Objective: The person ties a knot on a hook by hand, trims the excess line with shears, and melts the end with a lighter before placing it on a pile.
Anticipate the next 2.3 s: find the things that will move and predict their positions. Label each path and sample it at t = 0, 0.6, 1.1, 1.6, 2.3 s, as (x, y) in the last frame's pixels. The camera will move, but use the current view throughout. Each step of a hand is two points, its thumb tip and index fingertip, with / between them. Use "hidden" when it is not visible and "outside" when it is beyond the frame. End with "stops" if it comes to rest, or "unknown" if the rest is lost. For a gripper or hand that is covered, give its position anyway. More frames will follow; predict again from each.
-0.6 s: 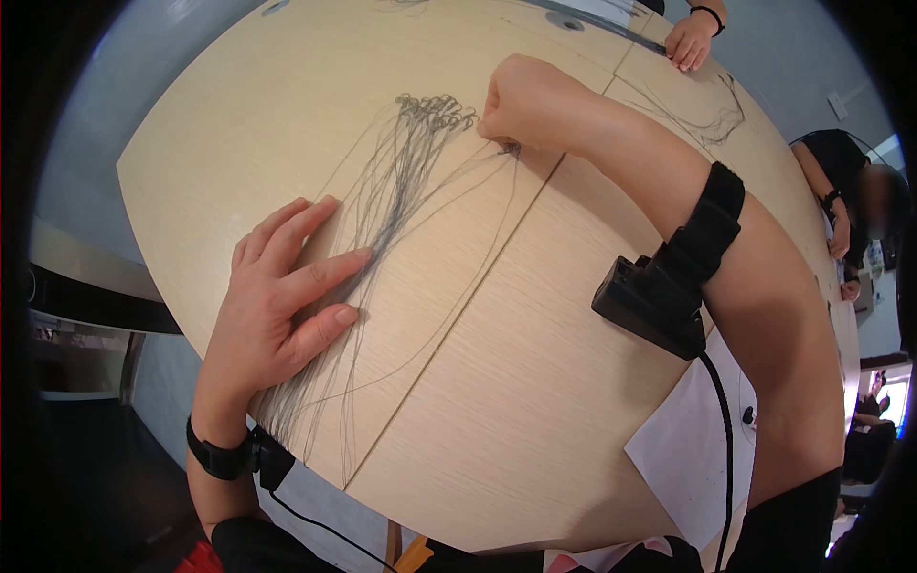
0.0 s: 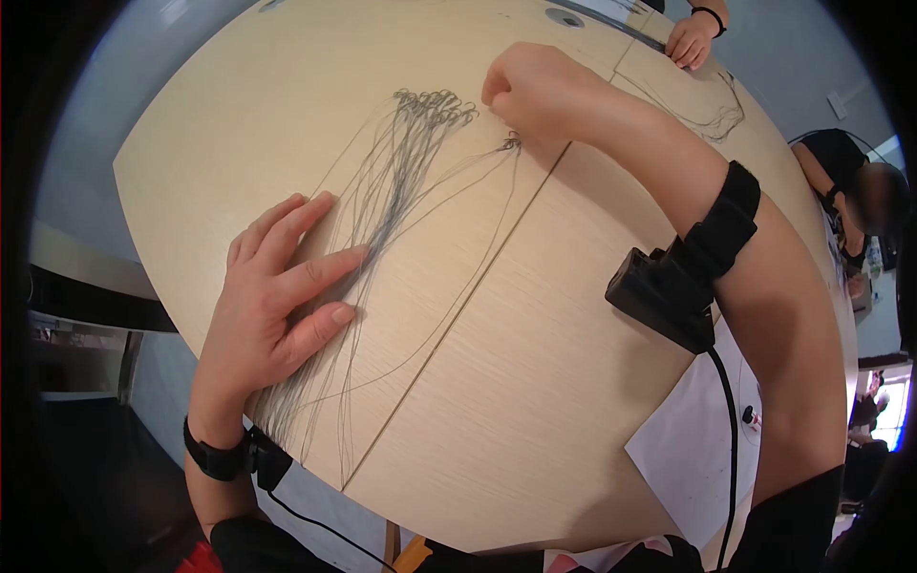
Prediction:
single fishing hook with thin line: (486, 107) (567, 39) hidden hidden (779, 214)
right hand: (509, 103)/(503, 100) outside unknown

